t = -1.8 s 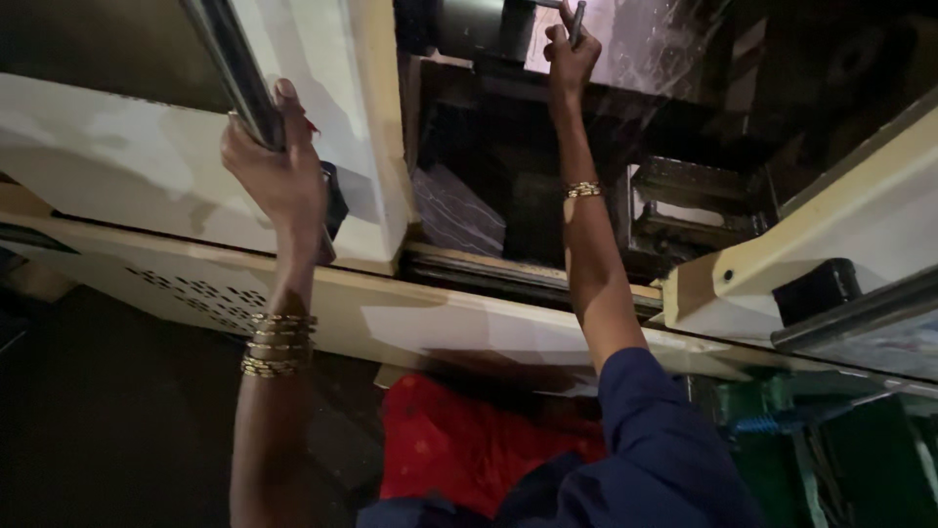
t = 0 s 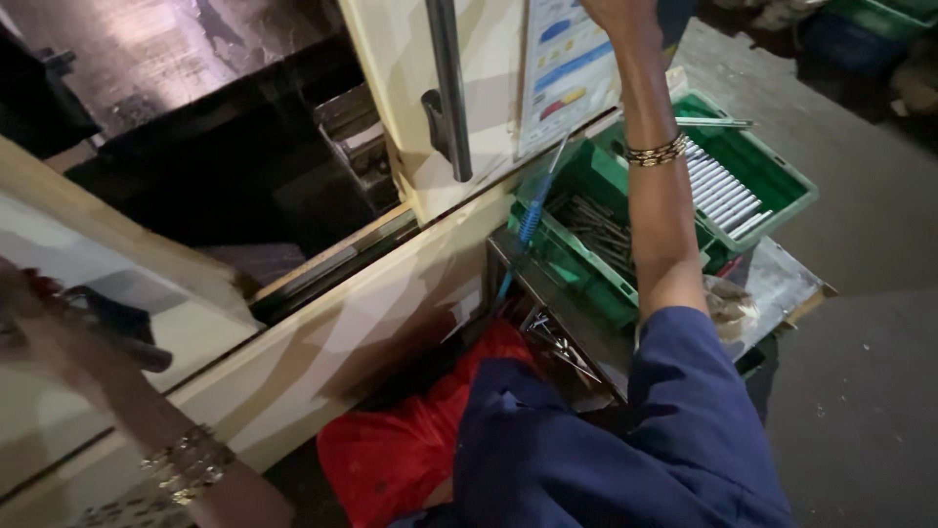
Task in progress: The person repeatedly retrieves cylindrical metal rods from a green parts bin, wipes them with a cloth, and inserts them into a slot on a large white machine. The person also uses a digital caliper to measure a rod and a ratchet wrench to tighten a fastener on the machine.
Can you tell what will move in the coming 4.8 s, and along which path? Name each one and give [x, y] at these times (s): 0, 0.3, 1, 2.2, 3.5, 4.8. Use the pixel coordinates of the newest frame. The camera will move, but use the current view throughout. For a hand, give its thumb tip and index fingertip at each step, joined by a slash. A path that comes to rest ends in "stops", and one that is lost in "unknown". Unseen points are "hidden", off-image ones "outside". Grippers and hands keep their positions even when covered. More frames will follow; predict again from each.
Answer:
white sliding machine door with bar handle: [81, 330] [148, 253] [201, 163] [141, 258] stops
shiny hollow metal rod: hidden [576, 12] [658, 154] [423, 236] [407, 230] [430, 248]
left hand: [16, 275]/[37, 288] [161, 197]/[169, 210] [362, 97]/[365, 108] [416, 252]/[399, 234] [414, 262]/[364, 235] [417, 267]/[404, 252]

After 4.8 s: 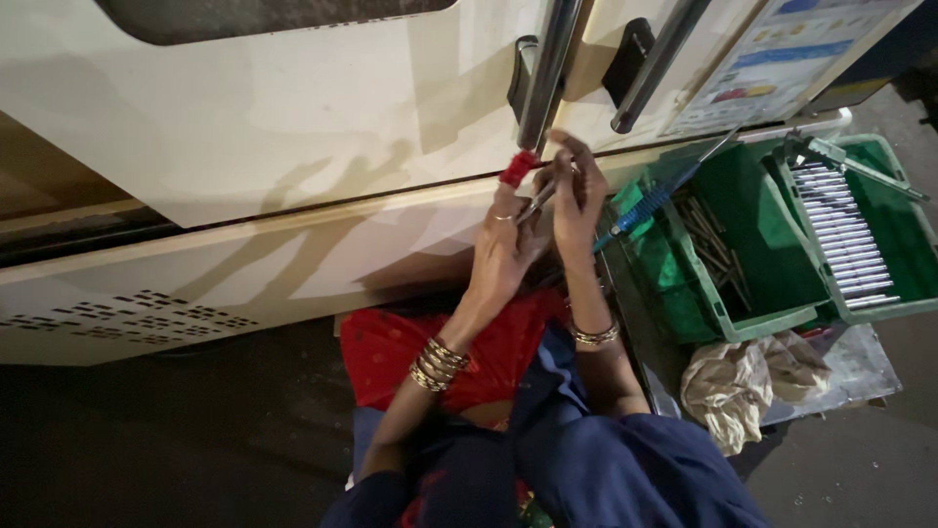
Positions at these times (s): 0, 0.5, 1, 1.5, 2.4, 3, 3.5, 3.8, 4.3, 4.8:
shiny hollow metal rod: [539, 198] [530, 180] [515, 186] [531, 191] [526, 192] [531, 187] [520, 180] [548, 168] [564, 163] [552, 169]
left hand: [516, 212]/[510, 192] [520, 204]/[499, 169] [507, 205]/[489, 178] [509, 207]/[483, 159] [523, 211]/[517, 213] [527, 216]/[517, 217] [518, 206]/[512, 199] [523, 209]/[521, 183] [526, 207]/[512, 173] [522, 199]/[506, 158]
right hand: [561, 155]/[557, 131] [530, 170]/[548, 127] [543, 178]/[541, 134] [549, 192]/[545, 172] [539, 180]/[539, 159] [530, 187]/[546, 121] [545, 172]/[541, 147] [562, 159]/[550, 155] [562, 164]/[560, 148] [541, 191]/[539, 176]

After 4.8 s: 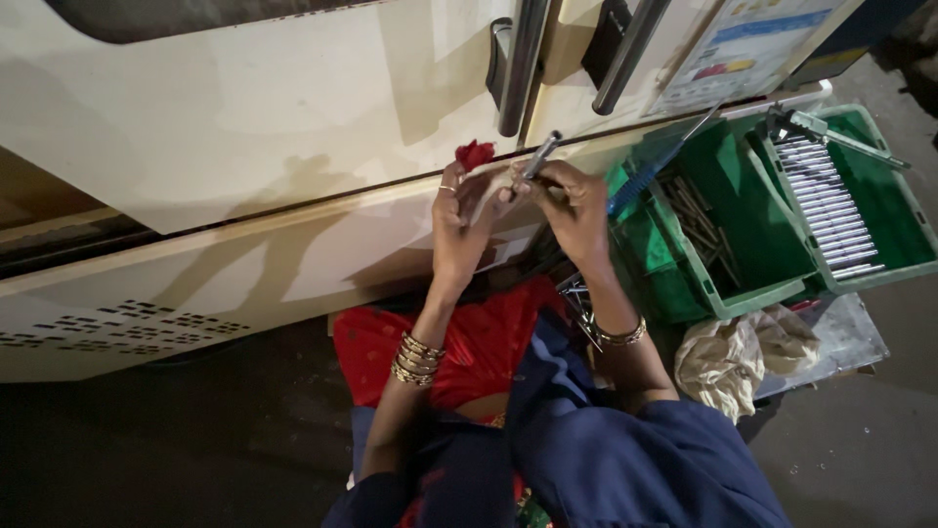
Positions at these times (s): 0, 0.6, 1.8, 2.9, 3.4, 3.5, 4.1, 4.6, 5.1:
shiny hollow metal rod: [533, 163] [527, 180] [475, 218] [252, 274] [278, 286] [282, 286] [363, 224] [589, 227] [638, 248]
blue air blow gun with long nozzle: [636, 183] [636, 183] [663, 145] [346, 317] [350, 308] [355, 307] [599, 191] [673, 156] [655, 188]
left hand: [504, 194]/[486, 154] [518, 190]/[490, 162] [463, 182]/[475, 186] [197, 269]/[216, 267] [215, 278]/[242, 283] [218, 277]/[245, 282] [363, 206]/[372, 197] [608, 224]/[616, 213] [654, 236]/[694, 229]
right hand: [524, 186]/[521, 170] [531, 193]/[524, 175] [628, 149]/[659, 140] [358, 336]/[346, 307] [350, 331]/[381, 316] [354, 330]/[381, 315] [579, 189]/[588, 184] [658, 144]/[680, 157] [643, 222]/[672, 192]

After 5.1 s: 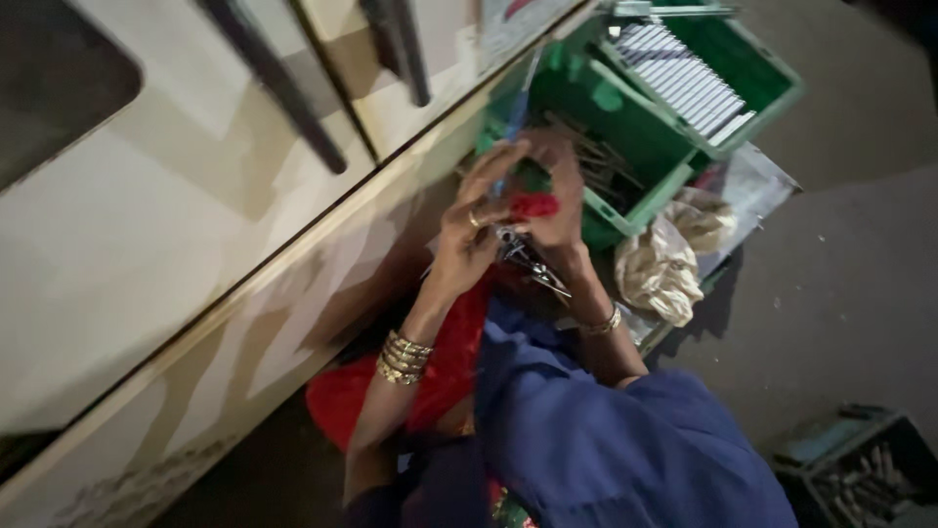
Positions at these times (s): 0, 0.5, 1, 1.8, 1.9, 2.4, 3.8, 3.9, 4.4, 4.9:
white sliding machine door with bar handle: [147, 205] [147, 205] [253, 203] [263, 203] [257, 212] [210, 215] [258, 126] [260, 137] [231, 125] [183, 175]
shiny hollow metal rod: [506, 232] [643, 117] [707, 149] [724, 154] [724, 154] [724, 154] hidden hidden hidden hidden
crumpled cream cloth: [668, 254] [668, 254] [668, 254] [683, 267] [676, 272] [674, 269] [786, 168] [696, 145] [621, 162] [584, 153]
left hand: [511, 218]/[536, 202] [445, 204]/[401, 171] [245, 121]/[252, 143] [263, 121]/[279, 139] [259, 110]/[274, 127] [283, 88]/[217, 70] [283, 58]/[209, 30] [279, 65]/[217, 37] [293, 37]/[258, 27] [303, 55]/[255, 31]
right hand: [504, 201]/[518, 159] [631, 146]/[635, 148] [713, 131]/[740, 136] [671, 231]/[705, 223] [641, 251]/[671, 236] [650, 246]/[662, 232] [704, 204]/[717, 163] [696, 185]/[697, 145] [592, 194]/[573, 177] [559, 172]/[565, 163]

